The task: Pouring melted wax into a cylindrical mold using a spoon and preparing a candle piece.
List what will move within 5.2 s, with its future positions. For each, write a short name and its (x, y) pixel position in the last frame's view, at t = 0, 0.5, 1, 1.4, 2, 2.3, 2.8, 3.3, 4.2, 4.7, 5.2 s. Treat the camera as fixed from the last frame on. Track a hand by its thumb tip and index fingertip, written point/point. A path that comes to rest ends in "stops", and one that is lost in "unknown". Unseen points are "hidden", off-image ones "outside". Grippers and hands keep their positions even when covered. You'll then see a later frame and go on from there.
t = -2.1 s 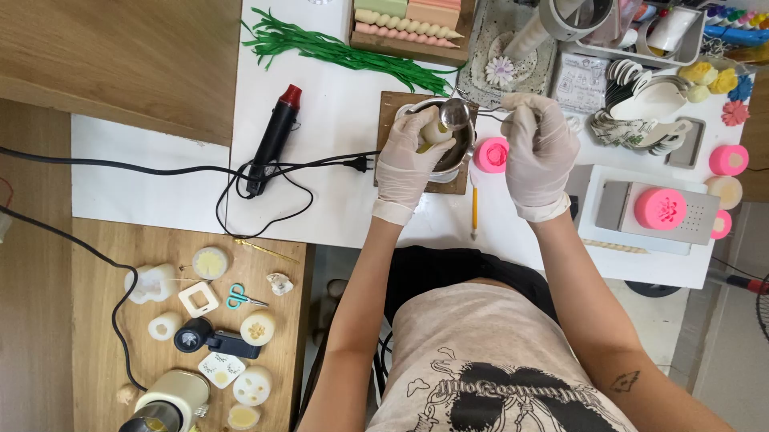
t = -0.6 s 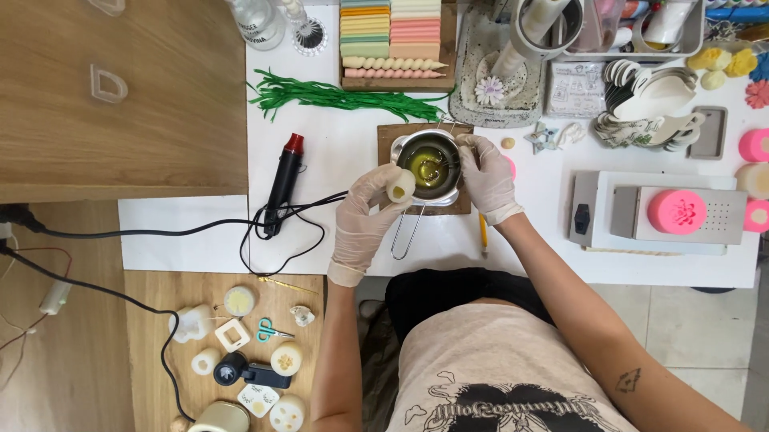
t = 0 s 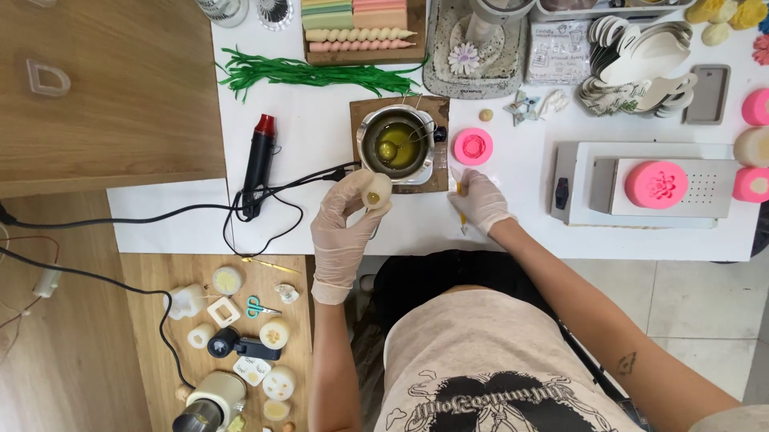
small white cylindrical mold: (376, 192) (387, 202) (403, 201) (403, 198) (396, 189) (388, 183) (379, 180) (379, 180) (373, 178) stops
yellow-handled craft knife: (461, 204) (482, 180) (462, 193) (455, 195) (447, 192) (439, 189) (430, 190) (436, 180) (425, 187) stops
left hand: (388, 209)/(367, 176) (399, 219)/(377, 188) (412, 221)/(396, 186) (412, 214)/(398, 180) (405, 206)/(391, 169) (398, 202)/(385, 162) (387, 197)/(376, 160) (388, 197)/(376, 161) (383, 193)/(370, 158) stops
right hand: (452, 195)/(466, 189) (488, 185)/(490, 174) (440, 195)/(447, 186) (432, 196)/(441, 190) (426, 191)/(437, 183) (418, 189)/(431, 181) (406, 191)/(417, 183) (414, 180)/(427, 172) (399, 189)/(414, 179) (403, 183)/(423, 170) (397, 187)/(416, 174)

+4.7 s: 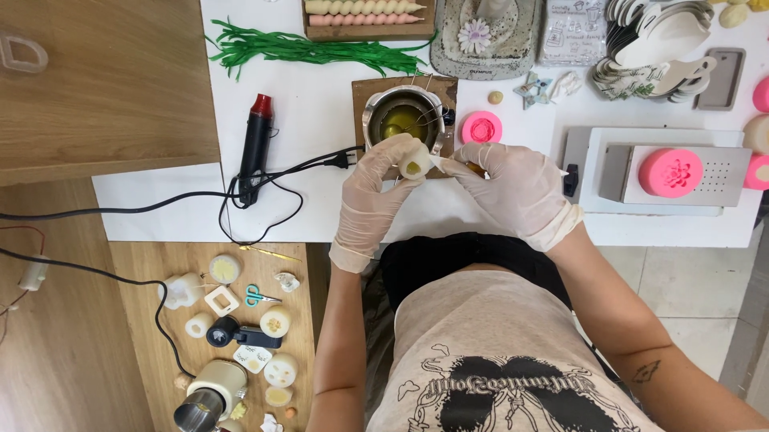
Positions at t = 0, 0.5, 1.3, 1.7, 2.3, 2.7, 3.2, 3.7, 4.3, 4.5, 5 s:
small white cylindrical mold: (415, 162) (411, 162) (409, 159) (404, 158) stops
yellow-handled craft knife: (470, 167) (465, 170) (462, 172) (467, 155) (463, 160) (463, 162) (460, 164) (451, 167) (458, 151) (456, 155) (448, 164)
left hand: (423, 180)/(413, 143) (420, 179)/(408, 142) (418, 176)/(406, 139) (412, 175)/(397, 139) (414, 173)/(399, 138) (414, 172)/(401, 139) (415, 170)/(400, 136) stops
right hand: (444, 169)/(463, 153) (438, 173)/(456, 158) (432, 172)/(446, 161) (442, 157)/(458, 146) (435, 162)/(449, 151) (434, 161)/(447, 152) (431, 164)/(445, 157) (425, 167)/(441, 160) (433, 151)/(454, 147) (428, 155)/(444, 153) (423, 164)/(438, 162)

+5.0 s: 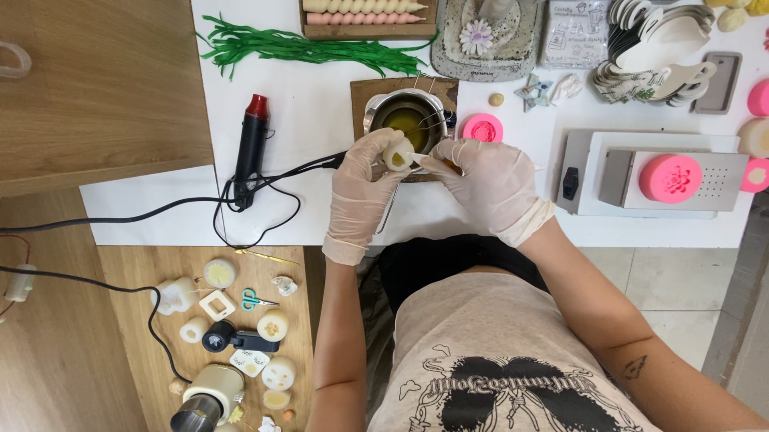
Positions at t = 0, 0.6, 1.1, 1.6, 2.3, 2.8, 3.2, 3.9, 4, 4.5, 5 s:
small white cylindrical mold: (399, 155) (367, 189) (275, 266) (245, 295) (250, 290) (264, 281) (277, 275) (655, 240) outside outside outside
yellow-handled craft knife: (447, 164) (444, 162) (443, 152) (443, 144) (443, 147) (441, 146) (440, 141) outside outside outside (754, 195)
left hand: (411, 170)/(398, 132) (414, 171)/(401, 135) (423, 170)/(407, 135) (424, 175)/(412, 134) (421, 167)/(408, 130) (422, 168)/(409, 129) (422, 165)/(406, 131) (463, 175)/(447, 135) (499, 178)/(488, 135) (732, 189)/(739, 149) (743, 202)/(768, 141)
right hand: (422, 164)/(437, 162) (426, 166)/(446, 163) (429, 165)/(447, 154) (438, 154)/(453, 138) (436, 157)/(450, 137) (436, 159)/(445, 142) (447, 146)/(438, 137) (744, 149)/(761, 130) outside outside (739, 185)/(729, 179)

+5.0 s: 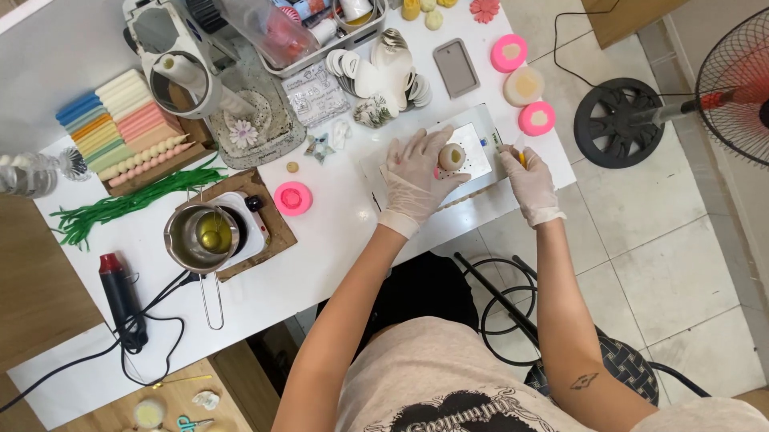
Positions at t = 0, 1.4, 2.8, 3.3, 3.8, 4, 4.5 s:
small white cylindrical mold: (452, 157) (412, 196) (333, 259) stops
yellow-handled craft knife: (521, 156) hidden (392, 168) (379, 166) (367, 179) (362, 186) (345, 204)
large pink flower mold: (435, 172) (385, 213) (307, 292) stops
perforated metal box on flat base: (447, 167) (406, 197) (345, 250) (338, 250) stops
left hand: (469, 180)/(448, 130) (341, 212)/(350, 215) (297, 290)/(304, 293) outside outside (188, 348)/(157, 351) (283, 334)/(234, 320)
right hand: (502, 155)/(501, 151) (445, 147)/(452, 162) (390, 175)/(397, 163) (377, 175)/(386, 161) (227, 232)/(239, 193) (208, 231)/(218, 181) (202, 219)/(206, 209)

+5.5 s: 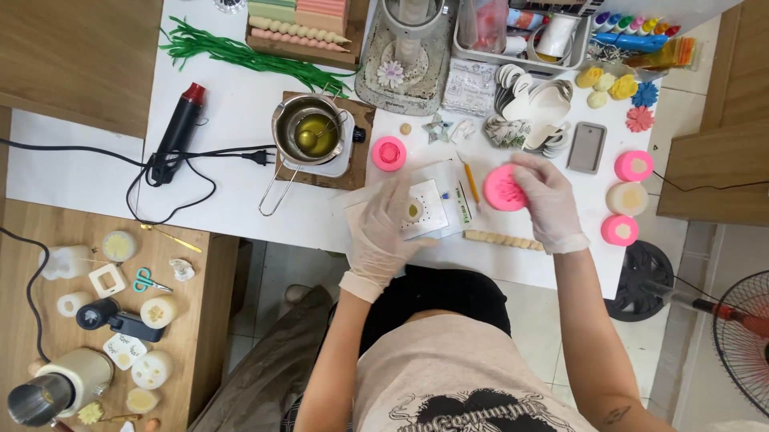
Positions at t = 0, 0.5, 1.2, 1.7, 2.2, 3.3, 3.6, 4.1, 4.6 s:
small white cylindrical mold: (412, 210) (412, 206) (405, 209) (405, 209) (405, 209) (405, 209) (405, 209) (393, 206) (351, 189)
metal spoon: (314, 136) (314, 136) (314, 136) (314, 136) (333, 119) (323, 115) stops
large pink flower mold: (506, 188) (512, 191) (526, 178) stops
left hand: (435, 242)/(403, 174) (426, 222)/(410, 192) (416, 241)/(376, 198) (296, 176)/(269, 166) (318, 156)/(340, 170) (401, 238)/(368, 195) (397, 238)/(361, 194) (396, 221)/(373, 192) (356, 200)/(326, 177)
right hand: (517, 171)/(514, 157) (518, 175)/(515, 171) (371, 126)/(379, 98) (359, 100)/(374, 87) (339, 99)/(341, 94) (346, 82)/(342, 92) stops

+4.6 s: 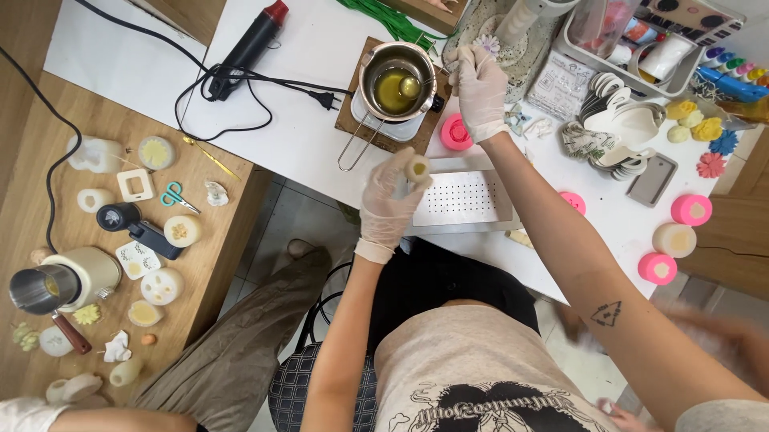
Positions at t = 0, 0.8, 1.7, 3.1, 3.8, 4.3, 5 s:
small white cylindrical mold: (417, 169) (370, 94) (391, 92) (417, 87) (417, 86) (389, 92) (380, 98)
metal spoon: (419, 84) (427, 71) (433, 65) (417, 41) (431, 36) (428, 62) (417, 79)
left hand: (432, 185)/(413, 152) (382, 104)/(361, 70) (394, 103)/(379, 68) (419, 101)/(404, 62) (420, 99)/(405, 60) (394, 104)/(379, 68) (389, 106)/(368, 71)
right hand: (462, 50)/(449, 58) (470, 47)/(460, 54) (500, 41)/(485, 50) (476, 29)/(469, 35) (514, 10)/(498, 19) (461, 51)/(456, 52) (454, 53)/(444, 63)

